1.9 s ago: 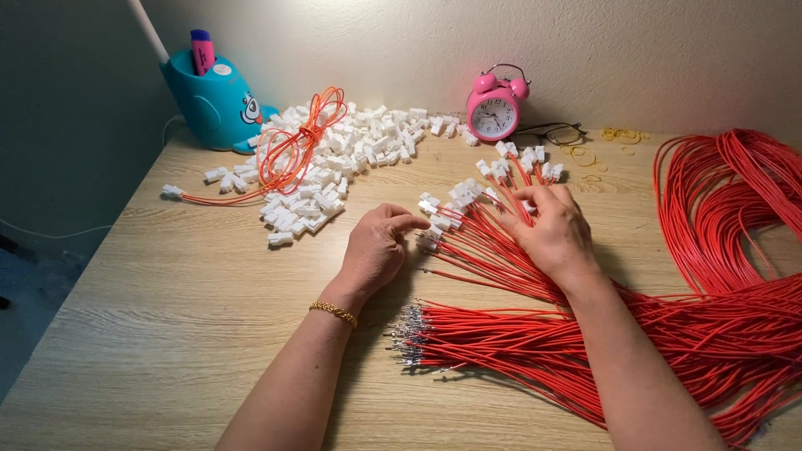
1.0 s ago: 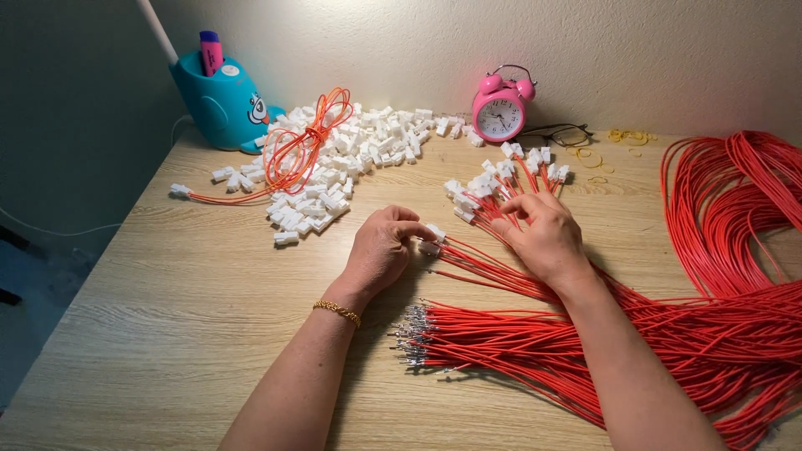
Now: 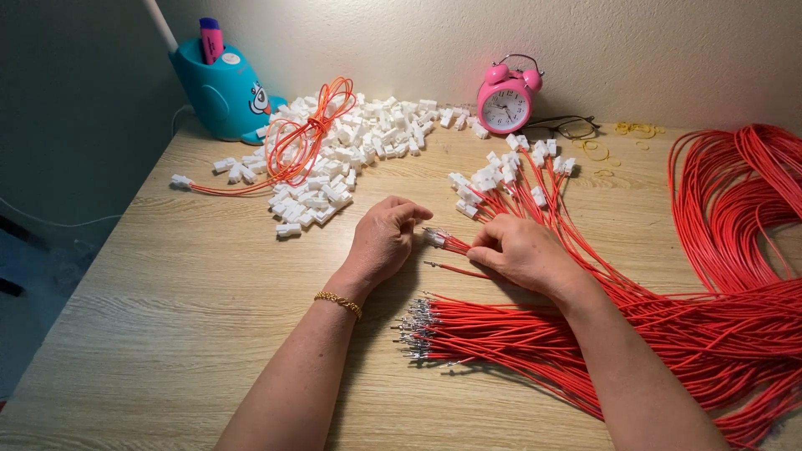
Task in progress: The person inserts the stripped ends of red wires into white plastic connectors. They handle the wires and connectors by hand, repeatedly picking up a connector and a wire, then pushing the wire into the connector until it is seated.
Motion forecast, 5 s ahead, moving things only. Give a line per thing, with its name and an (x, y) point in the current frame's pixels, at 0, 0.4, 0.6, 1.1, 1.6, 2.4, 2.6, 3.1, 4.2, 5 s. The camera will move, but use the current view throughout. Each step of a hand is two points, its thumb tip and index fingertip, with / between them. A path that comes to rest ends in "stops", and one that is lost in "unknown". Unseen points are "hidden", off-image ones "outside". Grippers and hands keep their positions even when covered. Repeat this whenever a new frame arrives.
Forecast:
small bunch of metal-tipped red wires: (476, 256) (480, 250) (479, 251) (474, 252) (472, 252) (466, 263) (468, 260) (475, 255) (498, 221) (472, 232)
red wire with white connector: (436, 238) (442, 223) (438, 236) (438, 236) (441, 236) (443, 221) (443, 221) (443, 221) hidden hidden
left hand: (412, 220)/(429, 217) (414, 221)/(429, 218) (428, 228)/(432, 215) (434, 238)/(434, 224) (432, 243)/(438, 233) (424, 233)/(434, 224) (424, 230)/(433, 221) (433, 242)/(450, 232) (446, 178)/(451, 165) (446, 231)/(448, 220)
right hand: (470, 255)/(474, 251) (480, 243)/(479, 241) (478, 248)/(478, 244) (469, 247)/(473, 244) (467, 256)/(462, 251) (465, 272)/(476, 267) (470, 276)/(484, 273) (479, 264)/(489, 261) (503, 234)/(497, 241) (473, 242)/(468, 251)

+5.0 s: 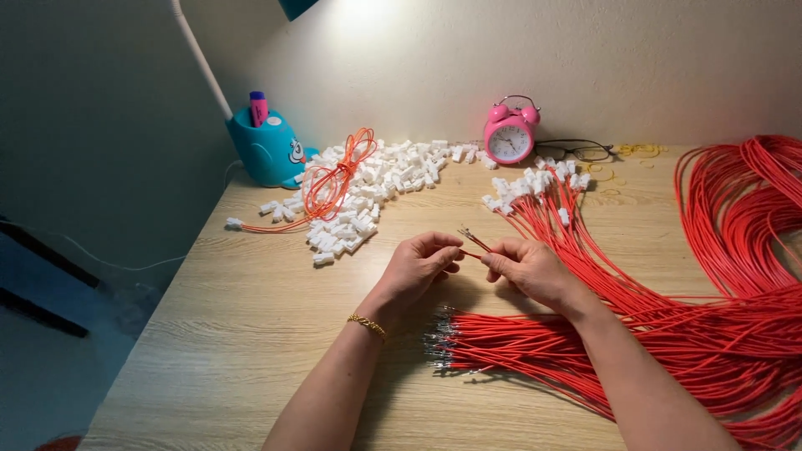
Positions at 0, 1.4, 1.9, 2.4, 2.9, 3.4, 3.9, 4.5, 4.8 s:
small bunch of metal-tipped red wires: (485, 252) (502, 238) (536, 216) (515, 232) (520, 231) (524, 233) (525, 233) (517, 237) (515, 239)
handful of white plastic connectors: (338, 238) (421, 234) (410, 220) stops
left hand: (459, 251)/(461, 241) (447, 258)/(428, 215) (495, 253)/(495, 252) (454, 244)/(449, 222) (448, 240)/(450, 224) (448, 242)/(451, 225) (446, 241)/(449, 228) (452, 243)/(454, 232) (454, 244)/(456, 233)
right hand: (484, 259)/(481, 268) (489, 248)/(493, 250) (526, 216)/(523, 223) (500, 245)/(506, 253) (502, 243)/(507, 244) (497, 242)/(502, 240) (500, 242)/(504, 238) (496, 251)/(500, 246) (492, 252)/(496, 248)

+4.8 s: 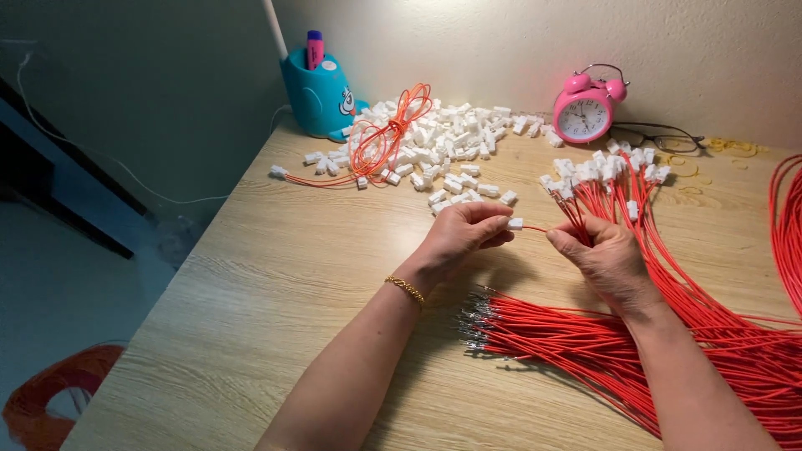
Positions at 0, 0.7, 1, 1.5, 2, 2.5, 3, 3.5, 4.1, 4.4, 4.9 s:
small bunch of metal-tipped red wires: (579, 225) (568, 225) (597, 201) (575, 205) (566, 208) (568, 223) (564, 222) (570, 222) (581, 218) stops
white plastic connector: (515, 224) (519, 228) (523, 206) (534, 195) (532, 193) stops
white plastic connector: hidden hidden hidden hidden (507, 180) (507, 192) (507, 205) (507, 219) (502, 216) stops
left hand: (507, 221)/(511, 209) (515, 224)/(519, 212) (478, 204)/(484, 183) (506, 197)/(504, 187) (515, 190)/(504, 177) (513, 220)/(514, 210) (518, 220)/(518, 222) (519, 222)/(519, 229) (509, 222)/(506, 201) (505, 223)/(508, 202) (498, 223)/(501, 197)
right hand: (549, 236)/(554, 232) (542, 243)/(544, 236) (586, 210)/(580, 206) (570, 215)/(567, 214) (563, 219)/(558, 221) (548, 230)/(550, 238) (548, 232)/(550, 240) (547, 231)/(554, 239) (558, 225)/(567, 240) (557, 227)/(565, 237) (557, 229)/(561, 238)

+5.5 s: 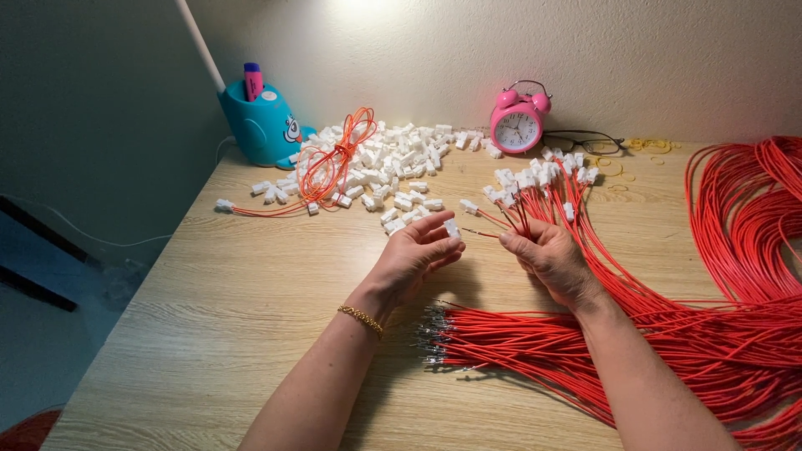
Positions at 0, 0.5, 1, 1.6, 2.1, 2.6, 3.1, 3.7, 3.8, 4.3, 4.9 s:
white plastic connector: (452, 229) (450, 231) (454, 234) (458, 241) (462, 241) (462, 240) (463, 237) (464, 240) (465, 240) (466, 242) (465, 233)
left hand: (462, 238)/(453, 212) (457, 239)/(448, 222) (449, 236)/(453, 222) (457, 243)/(459, 225) (460, 243)/(457, 224) (459, 241)/(456, 223) (457, 238)/(457, 225) (460, 240)/(461, 228) (460, 240)/(462, 228) (462, 244)/(465, 231) (462, 235)/(461, 226)

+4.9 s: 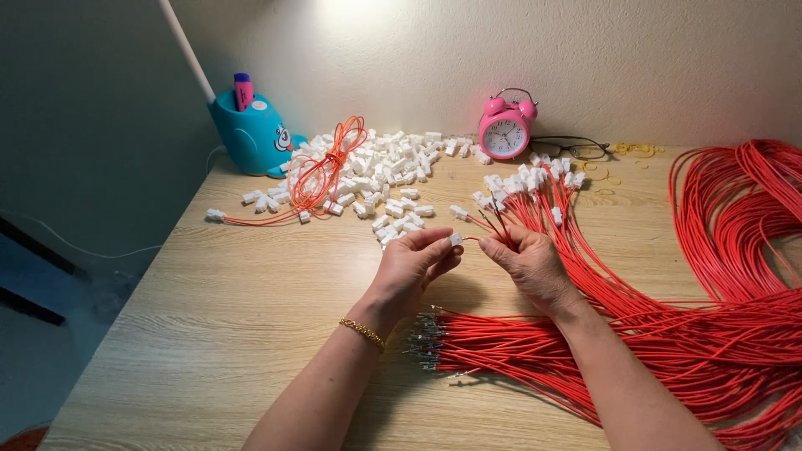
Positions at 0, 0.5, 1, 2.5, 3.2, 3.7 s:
small bunch of metal-tipped red wires: (503, 234) (502, 236) (508, 234) (497, 240) (526, 215) (515, 211)
white plastic connector: (455, 239) (456, 244) (444, 239) (460, 250) (480, 200) (464, 230)
left hand: (451, 241)/(451, 232) (452, 246)/(455, 233) (438, 242)/(440, 229) (456, 251)/(462, 236) (435, 237)/(438, 221) (451, 225)/(453, 212)
right hand: (481, 240)/(484, 244) (480, 247)/(482, 245) (488, 246)/(489, 242) (476, 253)/(477, 253) (510, 221)/(512, 215) (506, 222)/(508, 221)

